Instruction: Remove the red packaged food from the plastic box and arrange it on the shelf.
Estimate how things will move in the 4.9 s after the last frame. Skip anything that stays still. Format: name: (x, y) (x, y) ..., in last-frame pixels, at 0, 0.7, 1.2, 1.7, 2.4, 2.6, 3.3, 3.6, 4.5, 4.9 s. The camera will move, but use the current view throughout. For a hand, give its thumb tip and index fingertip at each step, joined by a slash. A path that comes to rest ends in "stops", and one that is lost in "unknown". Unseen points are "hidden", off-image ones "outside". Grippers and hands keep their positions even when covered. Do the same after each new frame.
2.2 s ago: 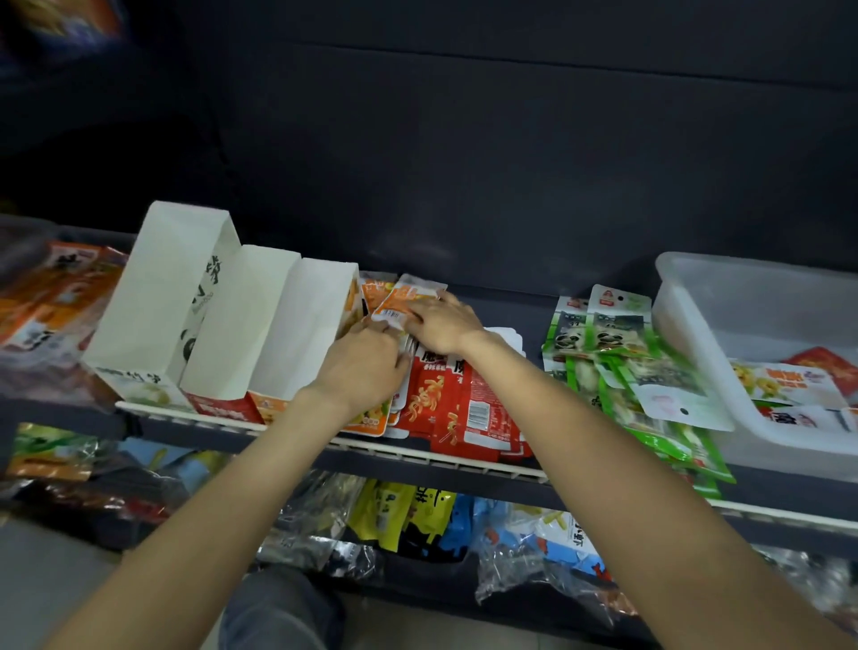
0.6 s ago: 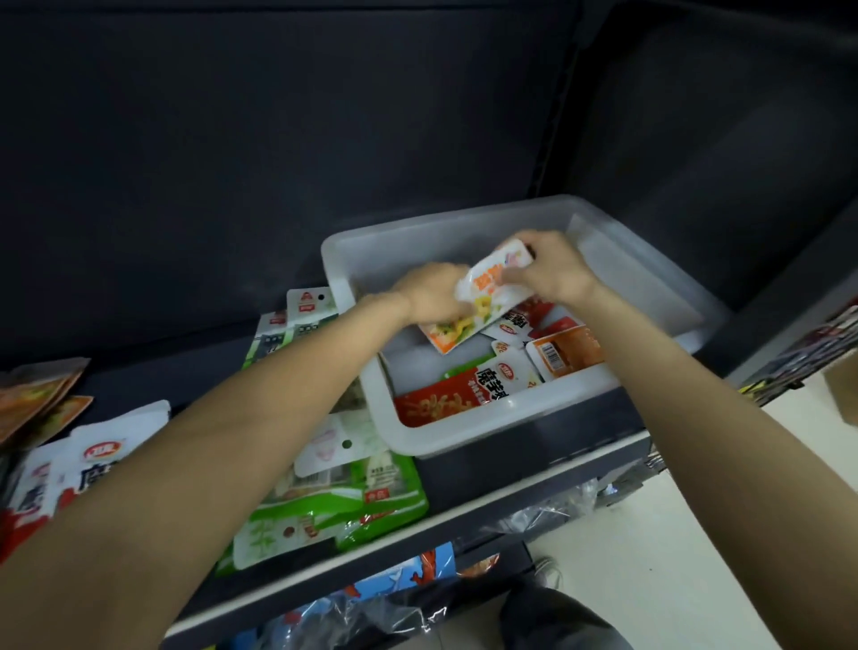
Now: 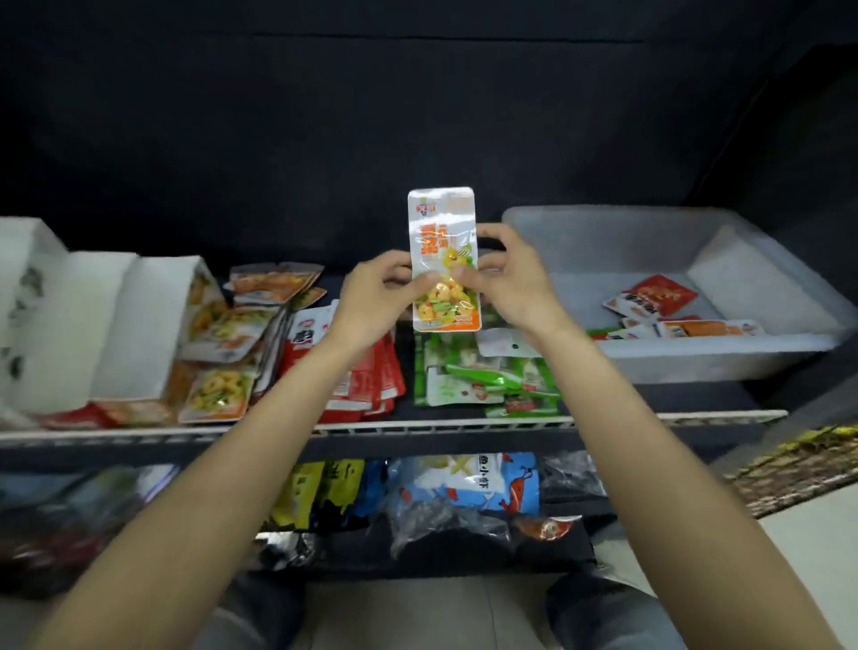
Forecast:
orange and white snack packet: (444, 260) (252, 291) (258, 289) (263, 288) (263, 288) (263, 288) hidden hidden hidden hidden
orange snack packet: (708, 327) (708, 327) (708, 327) (645, 305) (572, 280) (569, 236) (219, 249) (247, 288) (245, 303) (245, 303)
left hand: (437, 274)/(431, 263) (243, 339)/(249, 345) (268, 261)/(282, 248) (530, 266)/(524, 242) (541, 267)/(527, 226) (547, 242)/(544, 178) (230, 288)/(220, 255) (234, 316)/(242, 291) (485, 262)/(478, 265) (632, 288)/(639, 258)
right hand: (450, 271)/(467, 234) (268, 291)/(269, 280) (332, 255)/(320, 250) (573, 265)/(568, 254) (579, 261)/(566, 223) (588, 217)/(574, 207) (275, 287)/(279, 265) (299, 296)/(275, 283) (526, 263)/(505, 263) (662, 294)/(638, 272)

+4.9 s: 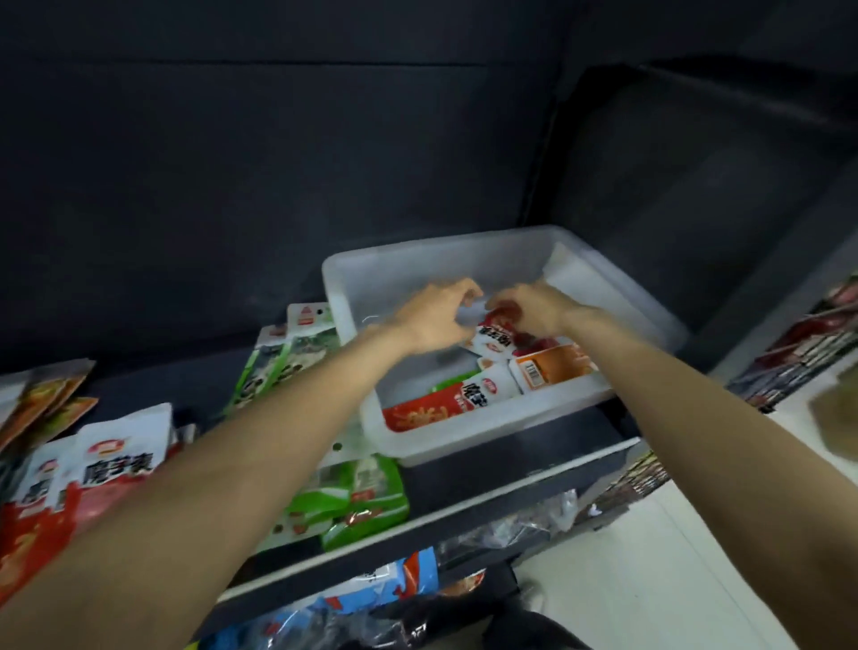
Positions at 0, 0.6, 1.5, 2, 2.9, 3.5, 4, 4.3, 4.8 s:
red konjac snack packet: (499, 331) (481, 313) (168, 403) (156, 376) stops
red konjac snack packet: (452, 399) (452, 399) hidden hidden (431, 358) (197, 375) (109, 462) (102, 438) (102, 438)
left hand: (476, 329)/(478, 293) (475, 337)/(452, 303) (139, 511)/(115, 444) (90, 464)/(59, 414) (397, 386)/(385, 341) (180, 416)/(158, 354) (89, 480)/(70, 431) (154, 444)/(170, 397) (490, 357)/(491, 316)
right hand: (512, 324)/(487, 302) (490, 340)/(483, 293) (139, 418)/(169, 411) (120, 412)/(132, 384) (450, 380)/(434, 341) (217, 361)/(213, 333) (130, 430)/(148, 399) (241, 396)/(224, 385) (526, 389)/(495, 341)

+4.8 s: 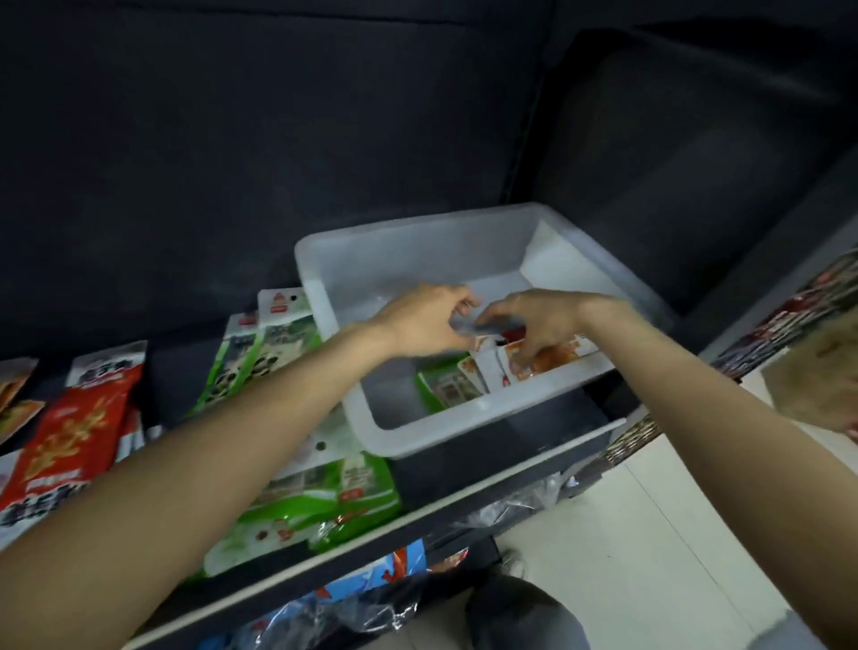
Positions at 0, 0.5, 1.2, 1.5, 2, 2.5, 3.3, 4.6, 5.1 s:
red konjac snack packet: hidden hidden (566, 369) (566, 369) (565, 358) (453, 355) (325, 298) (98, 398) (98, 398)
orange snack packet: (547, 355) (529, 329) (471, 314) (493, 334) (519, 341) (519, 341) (519, 341) (519, 341) (495, 332)
green and clear snack packet: (449, 383) (435, 378) (408, 336) (410, 327) stops
left hand: (478, 343)/(477, 299) (479, 397)/(475, 291) (440, 328)/(440, 286) (508, 350)/(496, 311) (533, 370)/(526, 374) (446, 333)/(429, 313) (352, 294)/(318, 261) (214, 378)/(237, 345) (478, 332)/(472, 294)
right hand: (514, 373)/(480, 324) (491, 328)/(483, 291) (480, 333)/(448, 274) (537, 365)/(492, 326) (550, 355)/(537, 331) (497, 344)/(482, 309) (335, 320)/(369, 263) (312, 334)/(296, 318) (500, 368)/(495, 301)

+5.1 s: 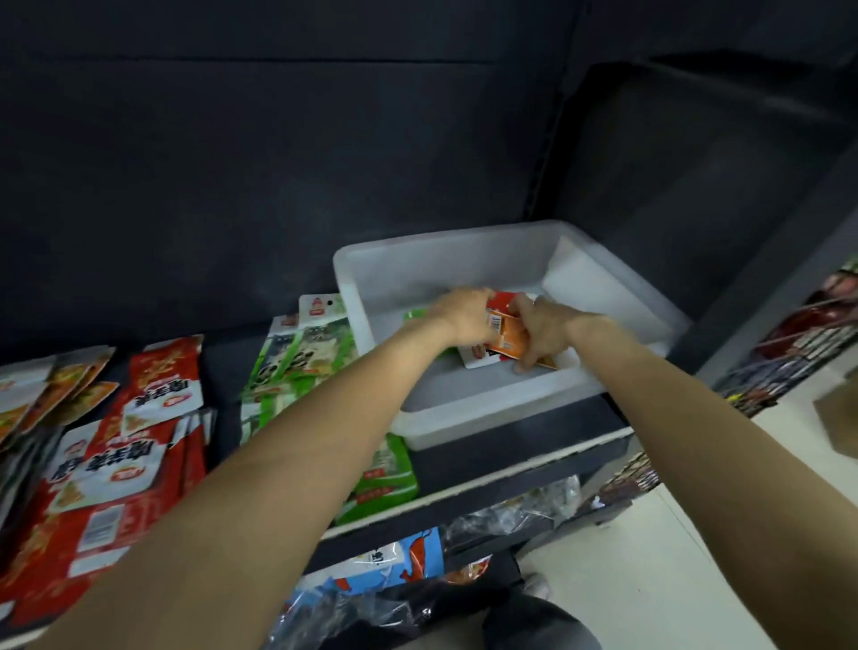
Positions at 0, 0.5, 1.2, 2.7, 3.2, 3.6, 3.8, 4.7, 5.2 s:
orange snack packet: (513, 338) (516, 359) (344, 298) outside stops
red konjac snack packet: hidden hidden (497, 371) hidden (504, 348) (489, 349) (487, 327) (186, 376) (193, 365)
left hand: (497, 337)/(493, 302) (498, 372)/(494, 324) (308, 327)/(316, 305) (280, 309)/(301, 296) (494, 344)/(487, 308) (488, 362)/(474, 324) (471, 330)/(472, 300) (136, 422)/(125, 378) (139, 401)/(142, 363)
right hand: (519, 373)/(516, 311) (526, 377)/(516, 340) (355, 309)/(369, 237) (351, 314)/(335, 306) (528, 364)/(500, 300) (510, 350)/(502, 303) (507, 334)/(516, 303) (165, 374)/(184, 357) (155, 382)/(163, 352)

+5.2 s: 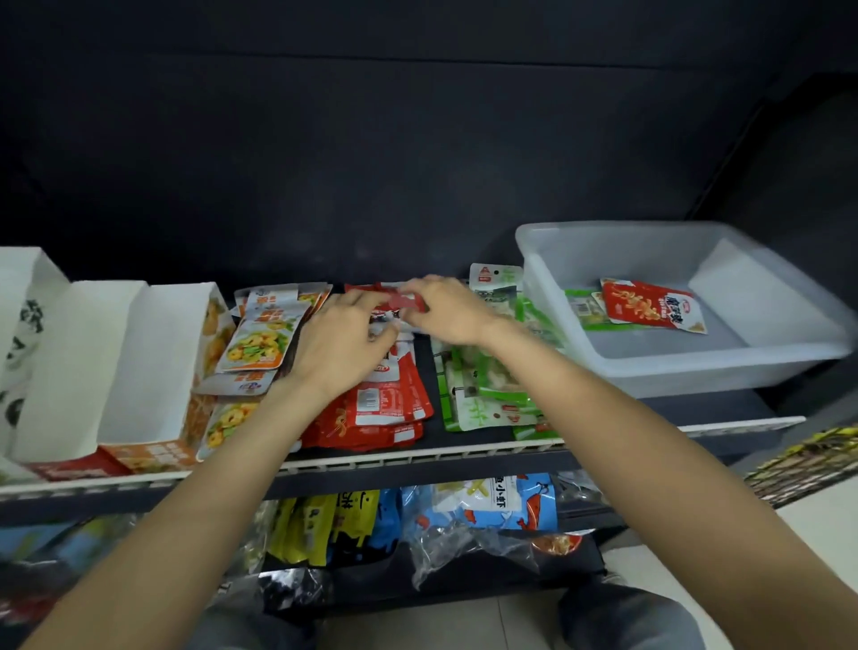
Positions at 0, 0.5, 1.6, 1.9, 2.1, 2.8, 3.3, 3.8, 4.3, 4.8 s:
red konjac snack packet: (653, 306) (641, 306) (507, 245) (379, 290) (363, 318) (357, 330) (357, 330) (357, 330) (357, 330) hidden
red konjac snack packet: hidden hidden (654, 298) (654, 298) (654, 298) (654, 298) (625, 305) (618, 260) (399, 261) (415, 308)
left hand: (396, 317)/(391, 292) (621, 281)/(639, 273) (502, 252)/(502, 248) (377, 299)/(370, 286) (364, 322)/(354, 301) (576, 258)/(591, 240) (612, 306)/(608, 261) (598, 229)/(596, 231) (370, 278)/(369, 267) (411, 269)/(407, 254)
right hand: (398, 307)/(395, 288) (637, 283)/(629, 286) (537, 248)/(538, 223) (389, 312)/(399, 281) (367, 331)/(371, 310) (615, 270)/(597, 263) (649, 329)/(632, 293) (630, 248)/(629, 234) (408, 279)/(415, 249) (425, 281)/(420, 268)

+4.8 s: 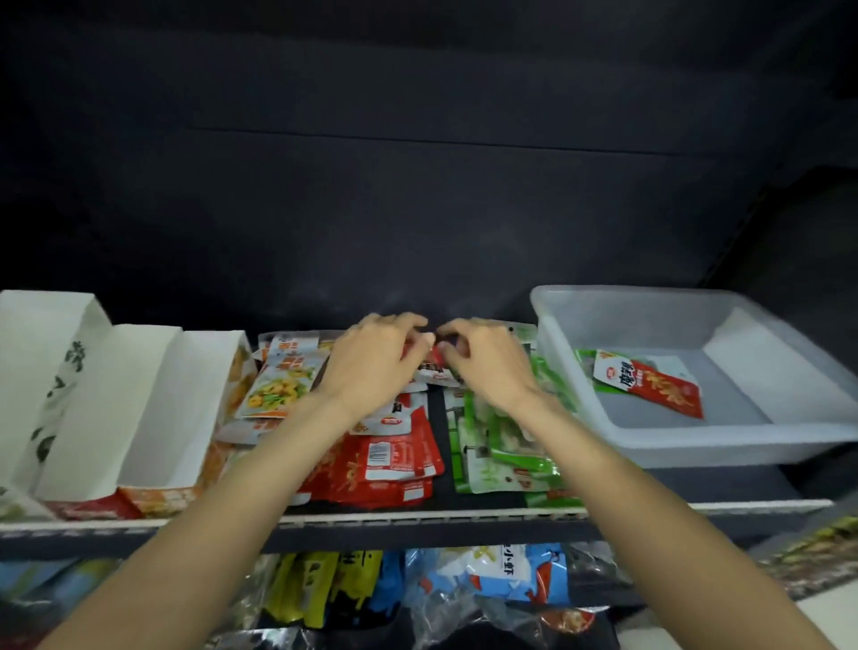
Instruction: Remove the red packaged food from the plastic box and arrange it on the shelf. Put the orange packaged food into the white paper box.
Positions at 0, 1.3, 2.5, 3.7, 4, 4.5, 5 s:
red konjac snack packet: (648, 383) (677, 353) (391, 415) (360, 406) stops
green and clear snack packet: (593, 370) (621, 371) (638, 387) (665, 320) (597, 351) (515, 390) (527, 380)
left hand: (431, 329)/(427, 313) (613, 379)/(609, 356) (378, 414)/(374, 388) (584, 368)/(570, 339) (566, 395)/(541, 350) (493, 410)/(499, 399) (457, 396)/(461, 375)
right hand: (444, 339)/(439, 326) (686, 348)/(680, 338) (414, 408)/(416, 396) (645, 300)/(651, 289) (571, 306)/(592, 283) (504, 388)/(496, 376) (506, 398)/(504, 375)

